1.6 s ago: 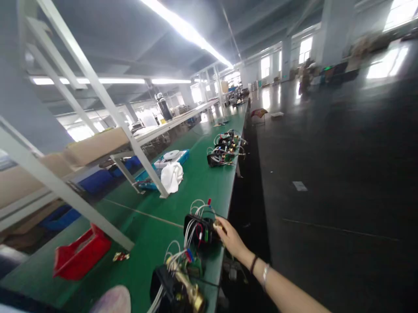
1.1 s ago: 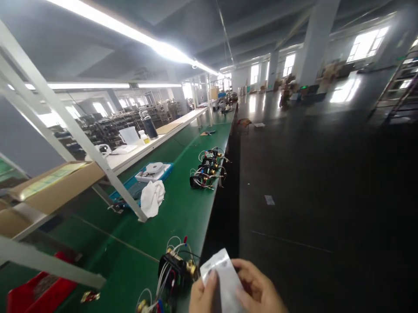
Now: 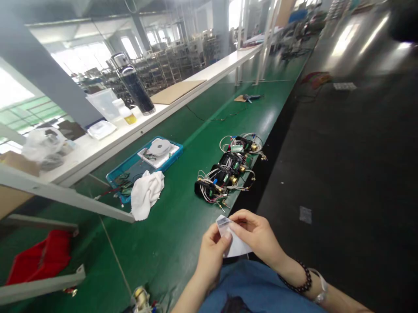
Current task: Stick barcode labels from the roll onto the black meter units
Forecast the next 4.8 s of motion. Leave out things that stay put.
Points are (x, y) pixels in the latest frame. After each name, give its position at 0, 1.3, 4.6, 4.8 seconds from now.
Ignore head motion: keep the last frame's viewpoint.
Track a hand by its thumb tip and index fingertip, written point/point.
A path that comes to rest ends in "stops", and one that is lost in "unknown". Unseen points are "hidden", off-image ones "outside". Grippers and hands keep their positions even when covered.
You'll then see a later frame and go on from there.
white barcode label strip: (233, 238) (198, 225) hidden (216, 217)
left hand: (233, 232)/(233, 223) (206, 213)/(199, 203) unknown
right hand: (229, 223)/(227, 223) (204, 186)/(202, 179) (204, 189)/(201, 182) (203, 192)/(201, 186)

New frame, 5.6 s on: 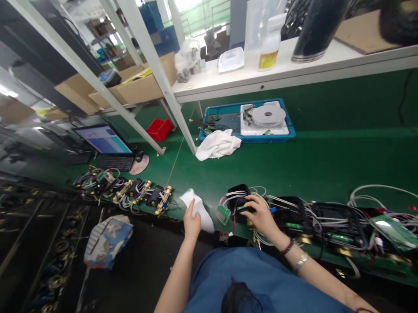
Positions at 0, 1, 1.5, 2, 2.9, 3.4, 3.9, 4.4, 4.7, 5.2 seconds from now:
white barcode label strip: (198, 210) (274, 234) (288, 239) (259, 241) (258, 228) (259, 231) (259, 232) (260, 243) (280, 252) (315, 275)
black meter unit with cables: (289, 217) (289, 217) (289, 217) (293, 210) (287, 206) (283, 207) (282, 207) (289, 214) (277, 208) (279, 208)
left hand: (200, 211)/(197, 199) (275, 224)/(273, 209) (290, 230)/(279, 211) (263, 220)/(260, 217) (275, 212)/(267, 204) (275, 214)/(267, 207) (275, 214)/(267, 207) (266, 223)/(263, 210) (273, 242)/(271, 227) (319, 272)/(284, 219)
right hand: (241, 211)/(244, 211) (284, 223)/(277, 217) (299, 230)/(289, 225) (299, 229)/(283, 218) (298, 197)/(295, 193) (290, 195)/(288, 191) (287, 199)/(287, 191) (291, 206)/(291, 204) (286, 221)/(284, 221) (316, 263)/(314, 255)

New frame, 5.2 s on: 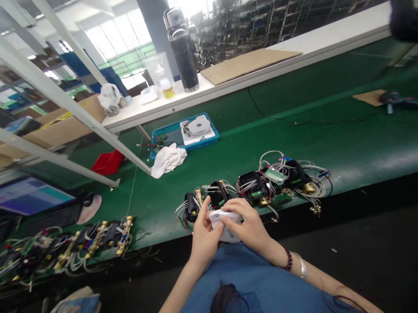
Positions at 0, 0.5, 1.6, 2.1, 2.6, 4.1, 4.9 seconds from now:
white barcode label strip: (226, 225) (227, 229) (223, 214) (231, 224) (228, 222) (236, 202) (242, 216)
black meter unit with cables: (251, 186) (251, 186) (253, 184) (254, 197) (251, 187) (249, 187) (246, 185)
left hand: (225, 221)/(210, 198) (228, 225)/(216, 201) (214, 208)/(206, 196) (253, 206)/(246, 192) (250, 195)/(242, 186) (235, 201)/(236, 193) (242, 215)/(233, 200)
right hand: (224, 216)/(221, 212) (228, 219)/(226, 215) (259, 197)/(249, 191) (262, 193)/(246, 182) (254, 176)/(252, 176) (250, 186)/(251, 186) (244, 201)/(237, 199)

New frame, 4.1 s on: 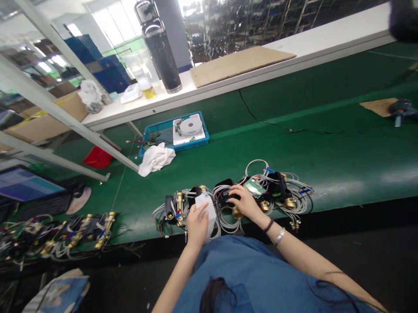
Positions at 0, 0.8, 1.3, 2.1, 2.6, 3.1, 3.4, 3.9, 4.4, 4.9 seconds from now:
white barcode label strip: (206, 213) (202, 231) (208, 233) (209, 225) (224, 240) (216, 244) (218, 236) (218, 229) stops
black meter unit with green circuit board: (255, 190) (255, 190) (255, 190) (254, 191) (253, 189) (259, 202) (253, 198) (252, 195) stops
left hand: (205, 212)/(209, 203) (201, 231)/(199, 213) (204, 229)/(202, 212) (207, 223)/(209, 212) (224, 223)/(226, 228) (256, 231)/(253, 227) (253, 209)/(242, 194) (252, 199)/(241, 189) stops
right hand: (225, 197)/(227, 196) (205, 217)/(202, 213) (210, 218)/(208, 216) (265, 205)/(247, 199) (254, 201)/(241, 200) (265, 197)/(252, 182) (262, 195)/(249, 177) (266, 186)/(264, 187) (263, 188)/(259, 181) (261, 190)/(256, 182)

